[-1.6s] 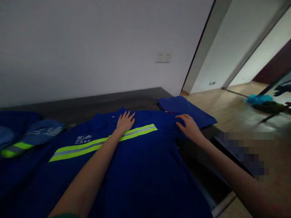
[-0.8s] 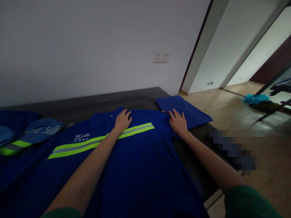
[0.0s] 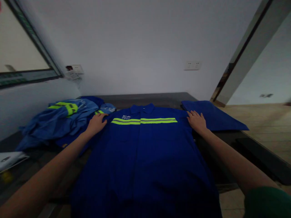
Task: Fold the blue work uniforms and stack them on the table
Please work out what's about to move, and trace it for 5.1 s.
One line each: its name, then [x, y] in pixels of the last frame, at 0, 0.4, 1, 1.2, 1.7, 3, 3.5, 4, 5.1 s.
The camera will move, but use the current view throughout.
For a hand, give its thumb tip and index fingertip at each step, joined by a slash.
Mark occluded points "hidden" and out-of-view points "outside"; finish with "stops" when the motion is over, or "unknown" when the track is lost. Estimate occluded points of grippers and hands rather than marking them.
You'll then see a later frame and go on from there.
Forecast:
dark blue short-sleeved work shirt with reflective stripe: [141, 145] [142, 145] [146, 148] [145, 148] [145, 147] [142, 154] [142, 154] [145, 152] [143, 146]
left hand: [106, 119]/[108, 115] [97, 126]/[94, 123] [83, 113]/[85, 113] [90, 115]/[93, 111] [103, 128]/[104, 123] [107, 131]/[109, 127] [109, 134]/[108, 124] [131, 139]/[134, 133] [146, 128]/[149, 125]
right hand: [188, 116]/[188, 112] [156, 132]/[155, 124] [161, 134]/[159, 127] [158, 134]/[156, 127] [136, 154]/[133, 142] [117, 161]/[115, 147] [147, 186]/[139, 174] outside outside

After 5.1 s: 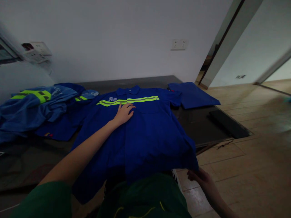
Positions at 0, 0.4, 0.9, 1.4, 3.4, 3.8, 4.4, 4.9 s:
left hand: [133, 112]/[136, 108] [163, 111]/[166, 107] [168, 108]/[170, 103] [172, 108]/[171, 102] [70, 206]/[61, 202] [80, 204]/[79, 195] [76, 196]/[79, 192] [79, 185]/[78, 177]
right hand: [188, 170]/[187, 174] [197, 172]/[195, 166] [213, 195]/[205, 189] [192, 160]/[190, 152] unknown

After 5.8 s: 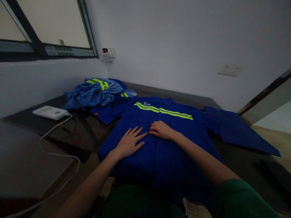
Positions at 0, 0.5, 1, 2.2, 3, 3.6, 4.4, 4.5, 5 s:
dark blue short-sleeved work shirt with reflective stripe: [159, 136] [159, 136] [159, 136] [155, 138] [170, 142] [172, 144] [173, 147] [174, 145] [172, 142]
left hand: [144, 143]/[147, 133] [144, 143]/[148, 134] [134, 135]/[138, 132] [105, 183]/[104, 182] [148, 208]/[157, 203] unknown
right hand: [149, 133]/[152, 133] [151, 124]/[155, 125] [149, 119]/[151, 120] [133, 99]/[131, 99] [163, 111]/[161, 110] [188, 138]/[188, 140] [237, 213]/[240, 213] [231, 215]/outside [153, 152]/[150, 145]

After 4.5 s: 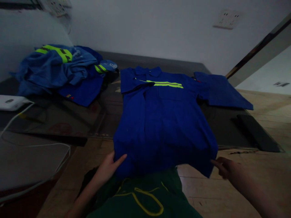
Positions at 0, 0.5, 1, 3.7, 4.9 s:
dark blue short-sleeved work shirt with reflective stripe: [163, 115] [160, 112] [160, 111] [151, 113] [146, 111]
left hand: [127, 151]/[126, 150] [124, 137]/[126, 129] [129, 134]/[133, 129] [102, 79]/[105, 82] [90, 111]/[90, 114]
right hand: [209, 158]/[215, 166] [142, 125]/[138, 119] [148, 117]/[148, 119] [111, 185]/[104, 169] [134, 130]/[135, 134]

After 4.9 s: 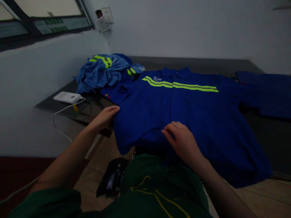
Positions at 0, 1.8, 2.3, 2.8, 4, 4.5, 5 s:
left hand: [123, 109]/[123, 112] [118, 138]/[121, 136] [128, 147]/[125, 142] unknown

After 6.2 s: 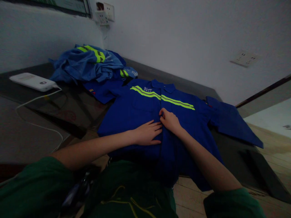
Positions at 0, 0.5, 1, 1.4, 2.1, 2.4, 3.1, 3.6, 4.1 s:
dark blue short-sleeved work shirt with reflective stripe: [160, 124] [160, 123] [159, 122] [158, 123] [169, 128] [168, 128] [166, 128] [167, 126] [164, 125]
left hand: [161, 144]/[163, 133] [108, 127]/[113, 126] [113, 148]/[112, 144] [93, 139]/[92, 134] [132, 180]/[147, 164] [120, 149]/[119, 150] [119, 150]/[123, 148] [128, 153]/[128, 145] [118, 154]/[118, 145]
right hand: [163, 117]/[160, 115] [153, 113]/[155, 113] [115, 91]/[114, 86] [148, 70]/[144, 67] [155, 98]/[156, 95] unknown

